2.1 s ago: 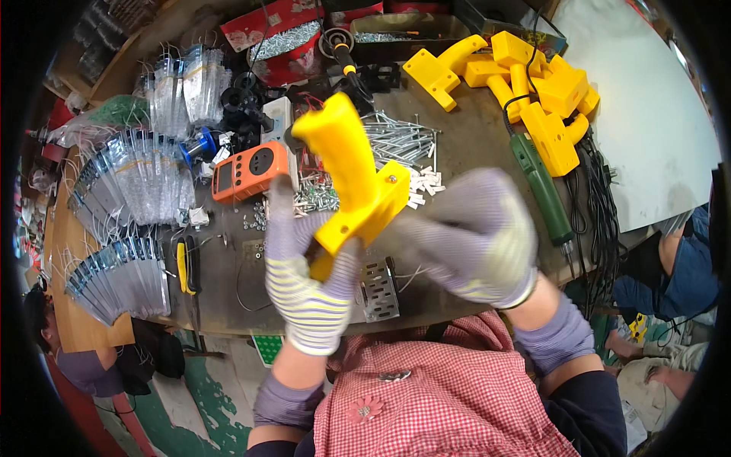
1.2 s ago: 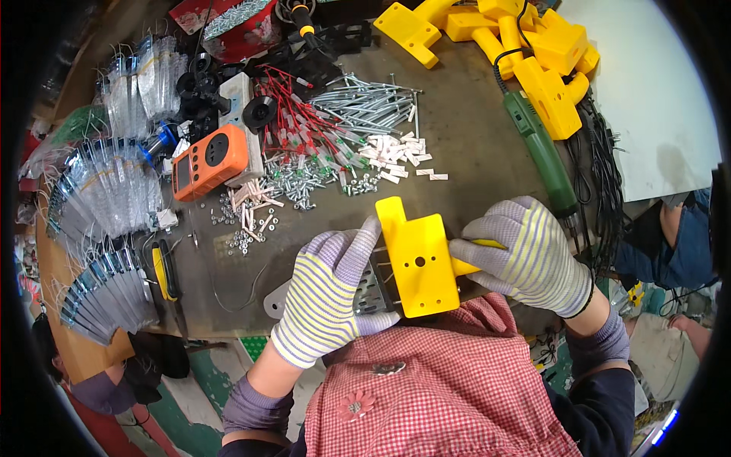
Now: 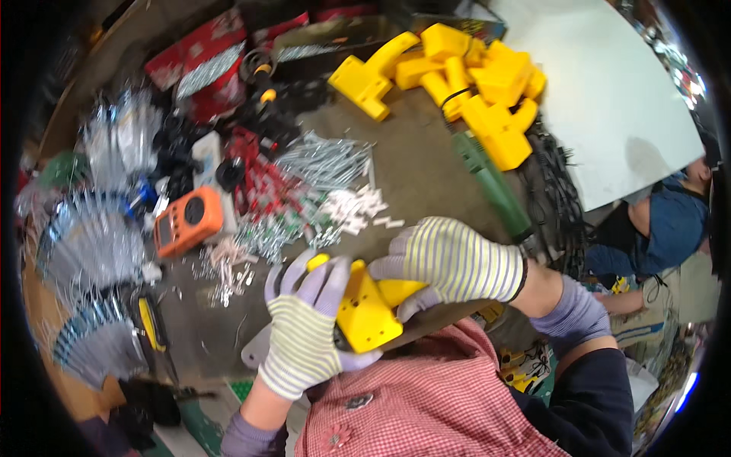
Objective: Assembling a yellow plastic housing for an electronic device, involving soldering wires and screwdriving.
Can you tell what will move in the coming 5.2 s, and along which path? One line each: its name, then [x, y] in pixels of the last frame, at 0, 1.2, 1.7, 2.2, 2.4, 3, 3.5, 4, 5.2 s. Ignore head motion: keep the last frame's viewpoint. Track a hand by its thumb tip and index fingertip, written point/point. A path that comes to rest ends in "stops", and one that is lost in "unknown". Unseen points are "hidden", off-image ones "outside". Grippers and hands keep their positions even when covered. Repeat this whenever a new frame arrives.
green electric screwdriver: [493, 189] [467, 218] [460, 217] [467, 214] [465, 212] [475, 215] [466, 209] [468, 220] [460, 220]
left hand: [376, 350]/[343, 263] [374, 355]/[339, 269] outside/[506, 417] unknown
right hand: [406, 314]/[376, 266] [513, 167]/[485, 166] [513, 167]/[480, 152] [518, 168]/[487, 152] [516, 169]/[485, 151] [521, 173]/[490, 155] [522, 170]/[494, 152] [516, 179]/[486, 165] [514, 176]/[486, 170]

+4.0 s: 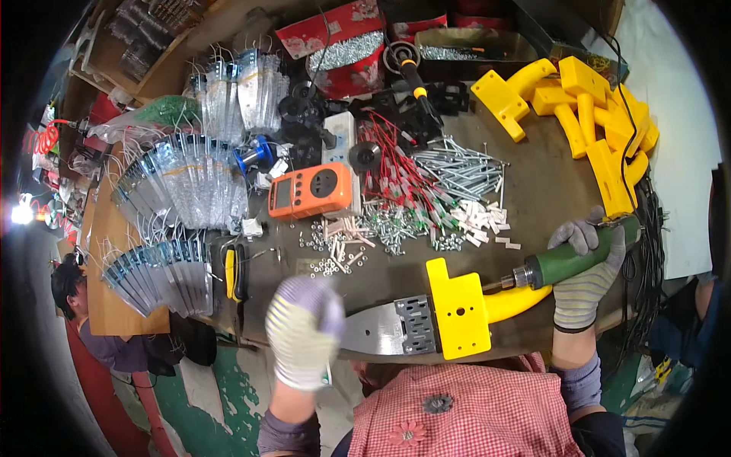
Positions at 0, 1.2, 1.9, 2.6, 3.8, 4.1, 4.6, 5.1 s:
green electric screwdriver: [573, 257] [568, 256] [568, 257] [567, 257] [567, 254] [566, 255] [565, 251] [606, 261]
left hand: [339, 310]/[337, 293] [406, 309]/[409, 303] [409, 310]/[410, 299] [411, 310]/[412, 299] [435, 357]/[419, 295] [434, 357]/[421, 298] [431, 357]/[421, 297] [377, 300]/[351, 269]
right hand: [619, 229]/[599, 209] [619, 225]/[598, 214] [621, 225]/[597, 209] [619, 224]/[599, 216] [617, 221]/[598, 210] [616, 221]/[599, 214] [611, 217]/[594, 207] [661, 241]/[637, 220]

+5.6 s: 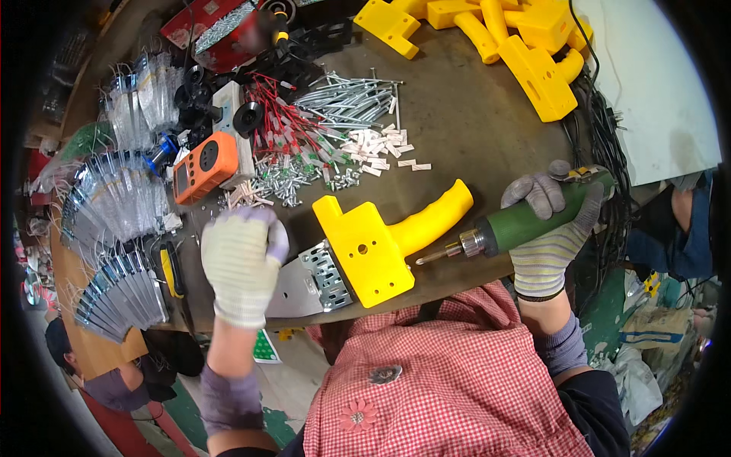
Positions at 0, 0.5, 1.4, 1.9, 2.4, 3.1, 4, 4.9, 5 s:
metal heating plate with perforated bracket: [299, 286] [299, 286] [299, 286] [299, 286] [290, 282] [298, 291] [286, 301] stops
green electric screwdriver: [531, 219] [529, 219] [522, 224] [518, 221] [557, 177] [488, 108] stops
indicator light with red and black leads: hidden hidden hidden hidden hidden hidden [377, 223] [375, 254] [341, 260]
red indicator light with red and black leads: hidden hidden hidden hidden hidden hidden [290, 111] [330, 216] [330, 219]
left hand: [268, 230]/[270, 222] [346, 305]/[339, 304] [355, 308]/[347, 294] [350, 310]/[344, 295] [355, 314]/[345, 295] [325, 307]/[323, 277] [287, 123]/[274, 102] [324, 232]/[312, 227] [324, 234]/[313, 234]
right hand: [601, 188]/[568, 171] [600, 183]/[565, 174] [587, 185]/[554, 180] [576, 179]/[547, 173] [605, 132]/[558, 94] [317, 151]/[310, 128] [378, 239]/[350, 213] [396, 243]/[383, 235] [355, 219]/[330, 206]

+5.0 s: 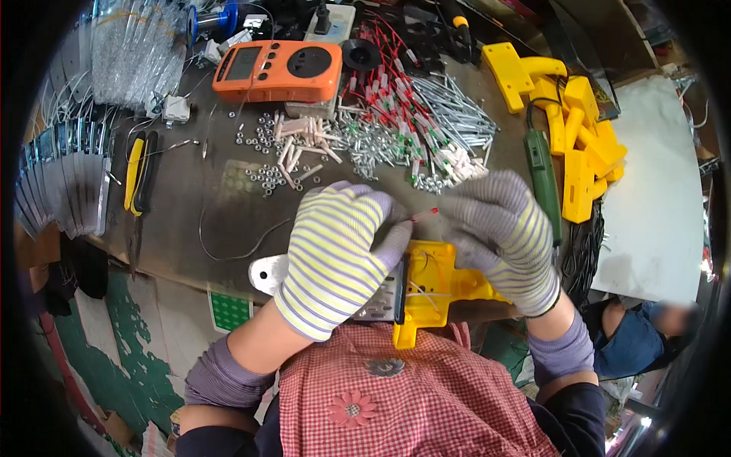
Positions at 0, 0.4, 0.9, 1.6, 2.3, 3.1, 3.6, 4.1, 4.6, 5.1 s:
yellow plastic housing half with handle: [433, 286] [433, 286] [433, 286] [433, 286] [436, 287] [436, 327] [436, 326] [437, 327] [423, 275] [425, 284]
metal heating plate with perforated bracket: [360, 291] [360, 291] [360, 291] [360, 291] [360, 291] [344, 360] [340, 351] [332, 354] [345, 277] [308, 273]
indicator light with red and black leads: [432, 263] [432, 263] [389, 243] [390, 246] [401, 247] [420, 363] [428, 357] [468, 323] [416, 205] [416, 205]
red indicator light with red and black leads: [423, 215] [475, 203] [476, 259] [475, 266] [451, 261] [484, 324] [471, 324] [486, 335] [438, 215] [438, 215]
left hand: [396, 223]/[387, 218] [362, 285]/[356, 276] [424, 242]/[404, 247] [419, 238]/[394, 240] [358, 371]/[343, 329] [434, 353]/[416, 306] [413, 362]/[407, 303] [418, 354]/[410, 310] [383, 264]/[374, 223] [390, 199]/[386, 191]
right hand: [453, 229]/[445, 207] [508, 215]/[511, 206] [448, 261]/[452, 250] [442, 270]/[441, 260] [434, 269]/[454, 228] [432, 341]/[437, 305] [426, 344]/[440, 305] [421, 340]/[434, 306] [437, 255]/[452, 212] [440, 213]/[448, 193]

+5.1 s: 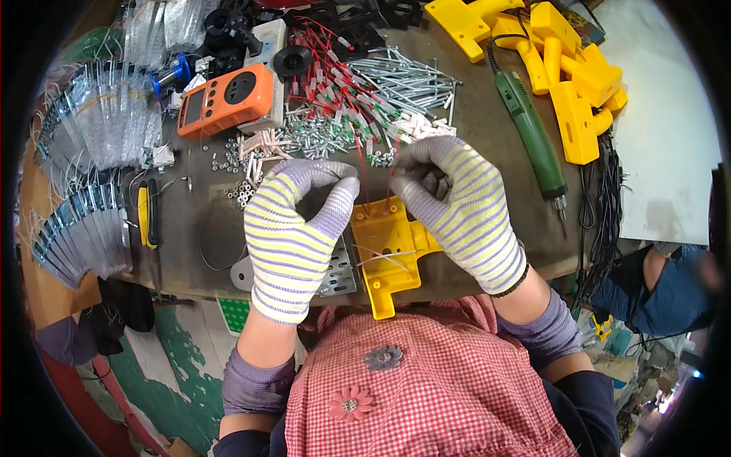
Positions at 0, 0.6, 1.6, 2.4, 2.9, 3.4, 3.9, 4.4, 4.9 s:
indicator light with red and black leads: [364, 183] [367, 165] [375, 190] stops
left hand: [343, 186]/[337, 180] [387, 264]/[371, 242] [349, 229]/[342, 215] [373, 248]/[365, 242] [386, 253]/[380, 240] [383, 260]/[376, 246] [384, 265]/[381, 251] [377, 260]/[373, 248] [374, 252]/[369, 241]
right hand: [399, 188]/[404, 165] [372, 188]/[370, 185] [367, 234]/[370, 221] [422, 238]/[397, 222] [416, 240]/[411, 219] [419, 250]/[426, 233] [410, 263]/[411, 257] [454, 158]/[465, 154] [447, 168]/[447, 162]

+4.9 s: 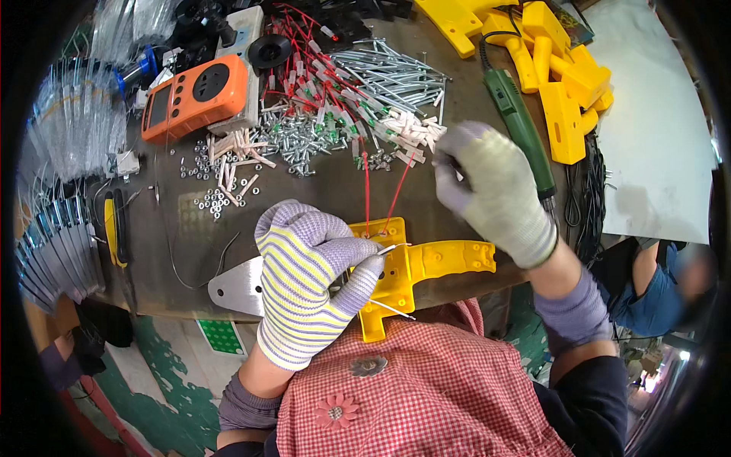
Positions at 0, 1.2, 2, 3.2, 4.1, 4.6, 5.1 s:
small white insulating sleeve: [443, 154] [394, 257] [393, 259] [375, 282] stops
black power cord with plug: hidden hidden hidden hidden [569, 76] [540, 159] [548, 161]
left hand: [366, 262]/[361, 251] [374, 272]/[369, 262] [380, 274]/[375, 261] [346, 268]/[343, 223] [305, 293]/[295, 232] [238, 168]/[234, 161] [266, 209]/[259, 202]
right hand: [442, 169]/[441, 163] [415, 259]/[405, 243] [404, 267]/[393, 247] [551, 212]/[563, 182] [639, 113]/[620, 80] [507, 240]/[511, 208] [421, 323]/[421, 312]

